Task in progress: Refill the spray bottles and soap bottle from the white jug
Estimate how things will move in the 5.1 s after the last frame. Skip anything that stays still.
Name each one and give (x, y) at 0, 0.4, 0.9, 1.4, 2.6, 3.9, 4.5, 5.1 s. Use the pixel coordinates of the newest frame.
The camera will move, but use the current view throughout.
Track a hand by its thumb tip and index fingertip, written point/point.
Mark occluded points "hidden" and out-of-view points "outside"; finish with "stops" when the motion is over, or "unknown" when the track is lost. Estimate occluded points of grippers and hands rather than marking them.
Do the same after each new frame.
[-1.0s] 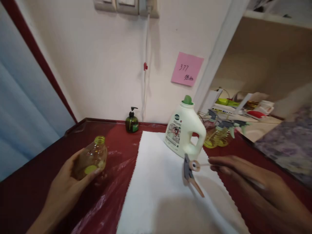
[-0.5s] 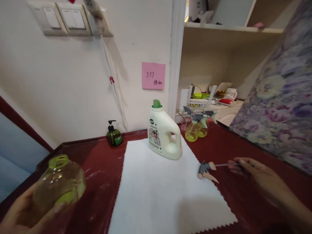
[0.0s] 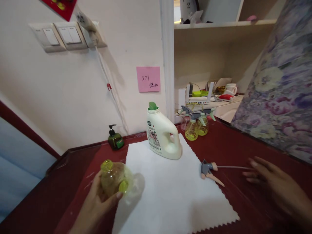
translucent yellow spray bottle body: (116, 183) (133, 178) (131, 177) (130, 181) (130, 183) stops
white jug with green spout: (162, 134) (162, 134) (162, 134) (162, 139) (169, 157) (167, 150) stops
right hand: (248, 162)/(252, 158) (255, 159)/(253, 156) (172, 140)/(175, 127) (163, 131)/(170, 123) (166, 170)/(165, 152) (169, 172)/(156, 157) (167, 173)/(155, 157) (166, 175)/(154, 157)

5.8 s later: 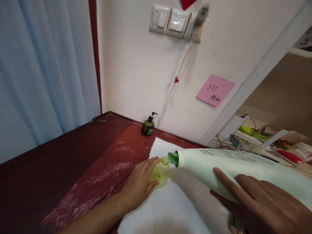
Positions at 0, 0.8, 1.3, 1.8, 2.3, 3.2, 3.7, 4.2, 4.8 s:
grey and pink spray trigger head with tube: (235, 224) (235, 224) (235, 224) (235, 224) (235, 224) (235, 224) (221, 210) (231, 216) (235, 153)
white jug with green spout: (229, 172) (230, 172) (230, 171) (230, 173) (218, 167) (202, 151) stops
right hand: (228, 198)/(216, 172) (227, 201)/(216, 173) (226, 203)/(215, 173) (226, 203)/(216, 173) (225, 165)/(230, 153) (231, 162)/(240, 155) (255, 218)/(240, 205) (265, 228)/(253, 219) (221, 150)/(219, 142)

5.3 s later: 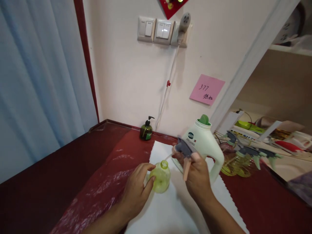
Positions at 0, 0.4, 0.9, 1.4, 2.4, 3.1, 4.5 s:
translucent yellow spray bottle body: (160, 177) (159, 179) (160, 180) (160, 179) (158, 181) (167, 178) (170, 177)
grey and pink spray trigger head with tube: (185, 150) (175, 158) (174, 159) (177, 161) (162, 162) (151, 153) (149, 154)
left hand: (153, 175)/(155, 169) (154, 178)/(157, 168) (155, 181)/(158, 169) (160, 185)/(159, 169) (157, 182)/(158, 166) (166, 157)/(166, 150) (167, 159)/(166, 151)
right hand: (177, 151)/(176, 147) (164, 161)/(166, 155) (162, 165)/(163, 159) (163, 166)/(165, 160) (161, 163)/(164, 164) (160, 162)/(164, 164) (161, 164)/(165, 161)

